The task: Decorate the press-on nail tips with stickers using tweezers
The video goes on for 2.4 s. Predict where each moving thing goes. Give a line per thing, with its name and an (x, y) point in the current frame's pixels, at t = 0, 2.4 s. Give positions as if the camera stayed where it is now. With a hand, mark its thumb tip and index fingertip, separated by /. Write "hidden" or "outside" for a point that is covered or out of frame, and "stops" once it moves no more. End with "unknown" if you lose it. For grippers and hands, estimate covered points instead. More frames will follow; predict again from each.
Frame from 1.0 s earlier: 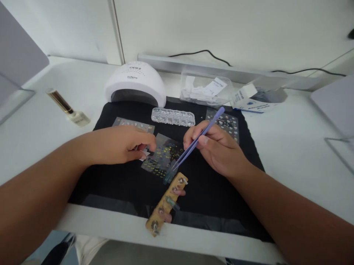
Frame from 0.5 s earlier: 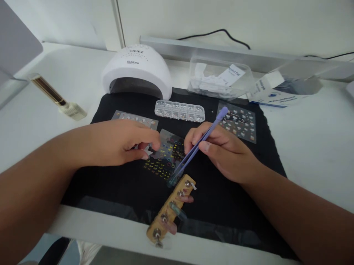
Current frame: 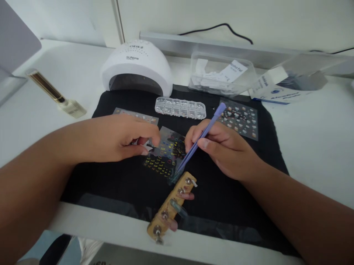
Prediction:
small white alcohol wipe: (148, 147) (208, 189)
left hand: (143, 147)/(153, 148) (204, 197)/(213, 193)

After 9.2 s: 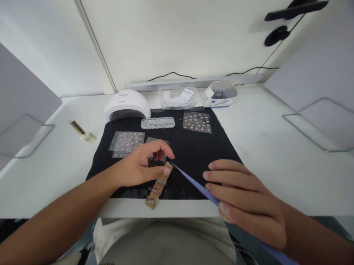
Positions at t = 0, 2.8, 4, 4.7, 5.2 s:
purple tweezers: (218, 204) (217, 148) (190, 158) stops
wooden nail tip holder strip: (159, 185) (161, 183) (164, 182) (165, 180) (165, 180)
teal press-on nail tip: (169, 163) (167, 168) (170, 162) (173, 165) (176, 172)
left hand: (168, 166)/(172, 159) (168, 170)/(166, 168) (171, 162)/(170, 161) (175, 166)/(173, 164) (184, 181)/(181, 165)
right hand: (213, 201)/(222, 221) (207, 141)/(208, 150) (181, 165)/(178, 161) (178, 163)/(179, 164) (178, 169)/(180, 167)

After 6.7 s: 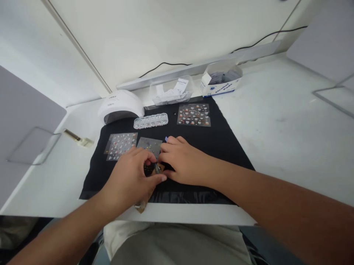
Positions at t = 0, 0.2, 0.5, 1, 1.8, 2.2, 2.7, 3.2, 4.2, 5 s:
wooden nail tip holder strip: (149, 187) (149, 189) (150, 182) (151, 181) (152, 180) (150, 182) (146, 181) (146, 181) (145, 185) (145, 184)
small white alcohol wipe: hidden hidden hidden hidden hidden hidden (140, 153) (140, 153) (161, 168) (161, 169)
left hand: (156, 172)/(153, 167) (157, 171)/(153, 166) (157, 173)/(151, 168) (158, 176)/(155, 170) (158, 176)/(157, 169) (153, 169)/(148, 156) (139, 152)/(139, 148) (138, 154)/(140, 149) (158, 164)/(156, 169) (156, 168)/(158, 171)
right hand: (162, 171)/(162, 166) (160, 174)/(158, 165) (158, 176)/(161, 169) (160, 176)/(165, 171) (161, 175)/(163, 171) (162, 176)/(162, 170) (164, 181)/(161, 165) (164, 178)/(167, 169) (163, 167)/(165, 172) (161, 168)/(165, 171)

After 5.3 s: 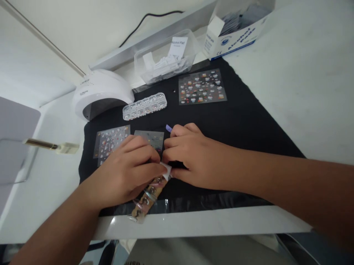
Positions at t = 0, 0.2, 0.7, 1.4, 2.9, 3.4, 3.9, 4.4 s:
small white alcohol wipe: (166, 171) (166, 171) (170, 177) (166, 171) (162, 170) (147, 169) (144, 157) (155, 181)
left hand: (158, 169)/(165, 173) (159, 173)/(164, 175) (165, 176)/(167, 181) (160, 171)/(165, 171) (156, 171)/(163, 172) (141, 163)/(150, 168) (144, 153)/(142, 159) (146, 179)/(157, 181)

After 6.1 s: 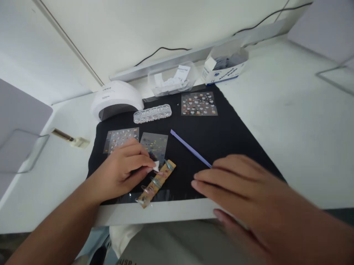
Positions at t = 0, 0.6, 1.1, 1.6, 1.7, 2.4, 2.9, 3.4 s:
small white alcohol wipe: (156, 166) (161, 174) (164, 173) (163, 173) (161, 172) (159, 172) (159, 172) (148, 168)
left hand: (148, 163)/(156, 168) (156, 172)/(159, 175) (161, 173)/(164, 177) (159, 172)/(161, 176) (158, 172)/(159, 177) (155, 171)/(157, 176) (156, 171)/(156, 175) (144, 166)/(147, 171)

